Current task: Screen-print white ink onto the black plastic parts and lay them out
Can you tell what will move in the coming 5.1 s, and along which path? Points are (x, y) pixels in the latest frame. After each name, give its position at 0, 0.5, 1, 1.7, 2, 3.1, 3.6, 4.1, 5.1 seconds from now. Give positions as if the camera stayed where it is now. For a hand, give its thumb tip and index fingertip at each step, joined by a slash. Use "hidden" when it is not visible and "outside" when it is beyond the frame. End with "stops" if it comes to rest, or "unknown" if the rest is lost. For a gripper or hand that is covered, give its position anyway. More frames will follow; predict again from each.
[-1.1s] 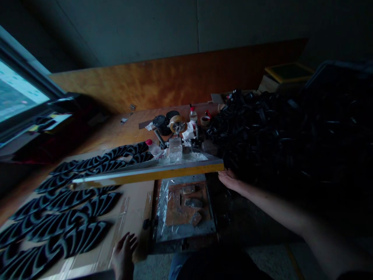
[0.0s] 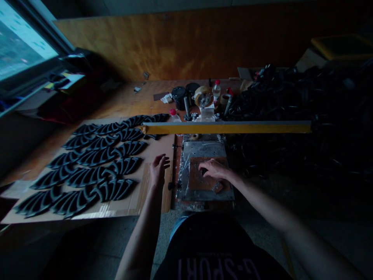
aluminium screen-printing frame with yellow edge: (218, 128) (217, 125) (210, 168) (209, 169) (209, 169) (205, 127) (216, 124) (210, 170) (208, 169)
small ink-covered squeegee: (207, 114) (207, 114) (207, 114) (209, 169) (208, 168) (207, 112) (207, 112) (207, 112) (207, 167)
curved black plastic part: (205, 170) (204, 171) hidden hidden hidden hidden (161, 173) stops
left hand: (166, 157)/(166, 156) (162, 134)/(166, 135) (177, 164)/(179, 159) (185, 172)/(182, 166) (185, 172)/(181, 165) unknown
right hand: (203, 177)/(199, 172) (202, 180)/(198, 167) (233, 149)/(232, 143) (214, 172)/(211, 175) (207, 170)/(203, 167) (248, 144)/(249, 141) (215, 172)/(207, 169) (234, 157)/(233, 154) (208, 170)/(204, 167)

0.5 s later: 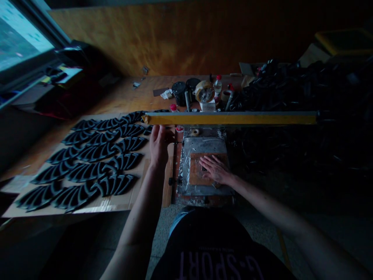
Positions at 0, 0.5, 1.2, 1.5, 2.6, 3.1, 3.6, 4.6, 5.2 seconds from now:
aluminium screen-printing frame with yellow edge: (219, 119) (212, 163) (210, 165) (210, 164) (206, 123) (217, 120) (211, 165) (209, 165) (220, 119)
small ink-covered squeegee: (209, 107) (209, 107) (210, 164) (209, 162) (208, 107) (208, 107) (208, 107) (209, 162) (208, 107)
curved black plastic part: (205, 166) hidden hidden hidden hidden (163, 167) stops
left hand: (163, 128)/(167, 130) (179, 159)/(180, 154) (186, 167)/(182, 161) (186, 167)/(182, 161) unknown
right hand: (203, 175)/(199, 163) (235, 145)/(233, 139) (215, 167)/(212, 170) (208, 166)/(204, 162) (249, 140)/(250, 137) (216, 167)/(208, 165) (235, 152)/(234, 150) (209, 165)/(205, 162) (221, 157)/(225, 156)

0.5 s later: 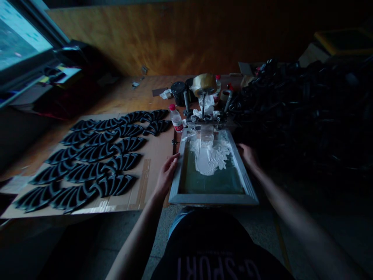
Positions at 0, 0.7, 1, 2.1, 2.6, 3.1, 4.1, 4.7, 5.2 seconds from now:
aluminium screen-printing frame with yellow edge: (210, 163) (209, 165) (209, 164) (204, 123) (216, 120) (210, 165) (208, 165) (218, 119) (216, 121)
small ink-covered squeegee: (207, 135) (209, 165) (208, 163) (207, 107) (207, 107) (207, 107) (207, 162) (207, 107) (207, 107)
curved black plastic part: hidden hidden hidden hidden (208, 164) hidden hidden (207, 164) (162, 163)
left hand: (177, 159)/(179, 154) (185, 167)/(181, 162) (185, 167)/(181, 161) unknown
right hand: (234, 145)/(232, 139) (214, 168)/(210, 170) (207, 166)/(202, 162) (248, 140)/(249, 137) (215, 167)/(207, 165) (234, 152)/(233, 149) (208, 165)/(204, 162) (220, 157)/(224, 156) (236, 148)/(239, 148)

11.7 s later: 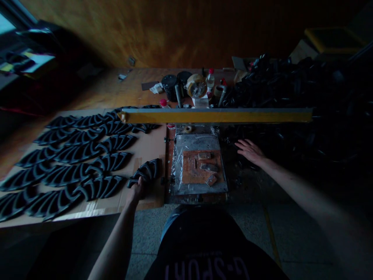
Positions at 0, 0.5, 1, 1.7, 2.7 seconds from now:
aluminium screen-printing frame with yellow edge: (210, 117) (213, 116) (202, 161) (202, 161) (214, 112)
small ink-covered squeegee: (200, 103) (200, 103) (196, 142) (195, 172) hidden
curved black plastic part: (163, 175) (149, 178) (135, 182) stops
curved black plastic part: hidden (200, 163) hidden hidden (171, 175)
right hand: (241, 152)/(234, 151) (204, 165)/(198, 162) (206, 144)/(205, 135) (203, 168)/(199, 166) (181, 174)/(183, 175)

